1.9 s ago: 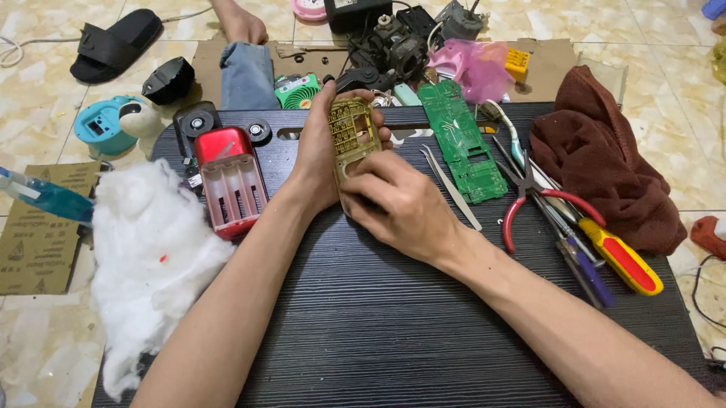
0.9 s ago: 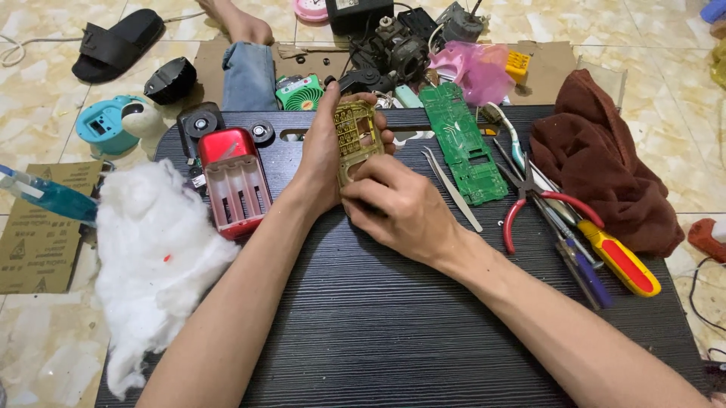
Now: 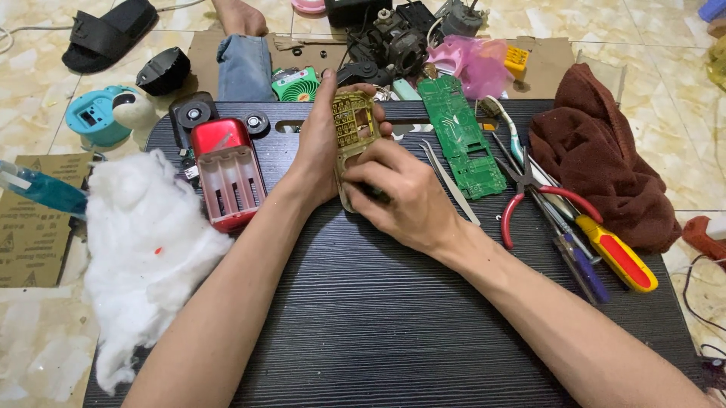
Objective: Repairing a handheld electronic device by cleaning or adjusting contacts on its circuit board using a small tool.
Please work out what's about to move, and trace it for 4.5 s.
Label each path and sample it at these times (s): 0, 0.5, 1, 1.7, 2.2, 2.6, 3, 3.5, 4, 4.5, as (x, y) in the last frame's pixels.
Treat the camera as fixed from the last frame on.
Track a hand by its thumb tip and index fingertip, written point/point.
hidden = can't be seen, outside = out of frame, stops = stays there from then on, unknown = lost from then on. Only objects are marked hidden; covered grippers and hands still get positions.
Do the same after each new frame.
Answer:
left hand: (327, 73)/(374, 88) (325, 72)/(373, 88) (323, 73)/(370, 89) (320, 73)/(368, 88) (322, 76)/(364, 90) (323, 75)/(367, 87) (321, 77)/(362, 85) (319, 76)/(360, 85) (326, 77)/(368, 90) (331, 77)/(374, 90)
right hand: (347, 191)/(347, 178) (346, 195)/(346, 183) (342, 201)/(338, 189) (341, 196)/(341, 183) (345, 195)/(340, 188) (344, 192)/(340, 180) (347, 188)/(345, 173) (345, 203)/(339, 190) (347, 196)/(343, 180) (349, 190)/(344, 173)

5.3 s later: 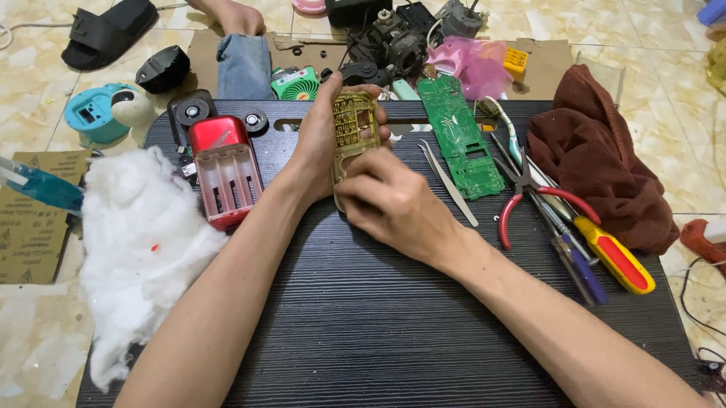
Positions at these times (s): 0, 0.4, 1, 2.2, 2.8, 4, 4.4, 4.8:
gold plastic device casing: (358, 145) (359, 145) (357, 146) (353, 148) (332, 128) stops
small dark hand tool: hidden hidden hidden hidden (392, 179) (374, 201) stops
left hand: (334, 76)/(379, 90) (335, 74)/(379, 89) (334, 75)/(378, 90) (313, 90)/(357, 90) (278, 78)/(324, 63) (283, 77)/(328, 71) stops
right hand: (345, 203)/(339, 190) (345, 202)/(341, 189) (346, 201)/(343, 184) (363, 155)/(358, 149) (366, 169)/(365, 158) (358, 204)/(352, 189) stops

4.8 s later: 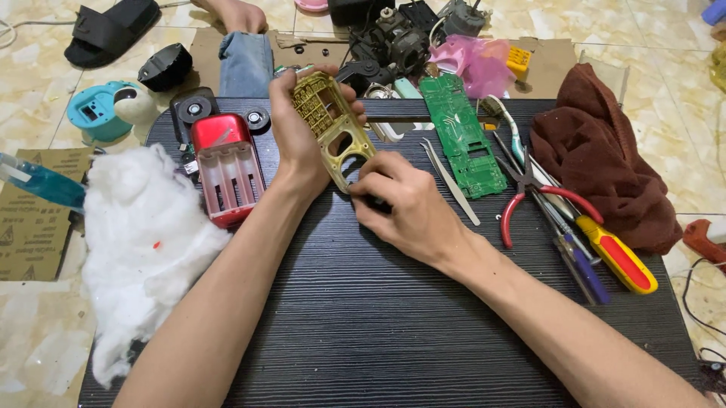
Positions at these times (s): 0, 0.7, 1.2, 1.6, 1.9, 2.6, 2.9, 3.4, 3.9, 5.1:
gold plastic device casing: (335, 129) (332, 125) (330, 124) (330, 126) (331, 126) (330, 125) (330, 124) (329, 123) (336, 117) (317, 111)
small dark hand tool: (374, 202) (374, 197) (373, 193) (374, 193) (374, 192) (376, 190) (375, 193) (374, 197) (380, 189) (412, 146)
left hand: (287, 75)/(333, 67) (280, 73)/(336, 81) (280, 74)/(333, 79) (281, 74)/(334, 81) (281, 72)/(333, 80) (279, 74)/(333, 80) (279, 73)/(331, 80) (278, 73)/(332, 78) (279, 73)/(348, 75) (248, 74)/(324, 67)
right hand: (358, 206)/(354, 192) (355, 205)/(350, 192) (356, 195)/(352, 182) (356, 194)/(352, 182) (354, 202)/(350, 189) (360, 191)/(355, 181) (358, 203)/(351, 191) (357, 199)/(351, 186) (362, 190)/(360, 177) (397, 147)/(403, 136)

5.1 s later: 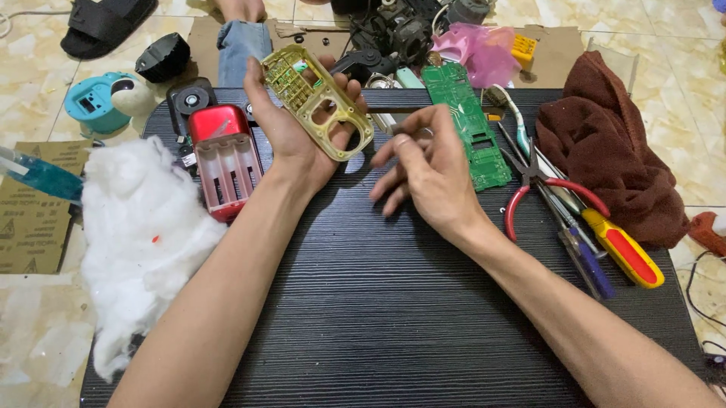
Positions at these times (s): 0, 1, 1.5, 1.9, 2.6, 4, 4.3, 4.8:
gold plastic device casing: (316, 103) (325, 107) (326, 110) (332, 107) (332, 109) (329, 114) (331, 110) (336, 95)
small dark hand tool: (413, 138) (385, 169) (371, 185) (373, 182) (366, 190) (368, 193) (368, 190) (372, 181)
left hand: (246, 65)/(323, 58) (263, 61)/(340, 67) (263, 61)/(343, 72) (278, 60)/(354, 67) (277, 64)/(350, 75) (275, 61)/(348, 78) (273, 61)/(345, 67) (290, 71)/(367, 76)
right hand: (398, 140)/(404, 128) (353, 185)/(347, 171) (354, 180)/(350, 176) (355, 181)/(355, 173) (353, 193)/(353, 181) (348, 187)/(354, 187) (349, 185)/(347, 182) (353, 173)/(344, 168)

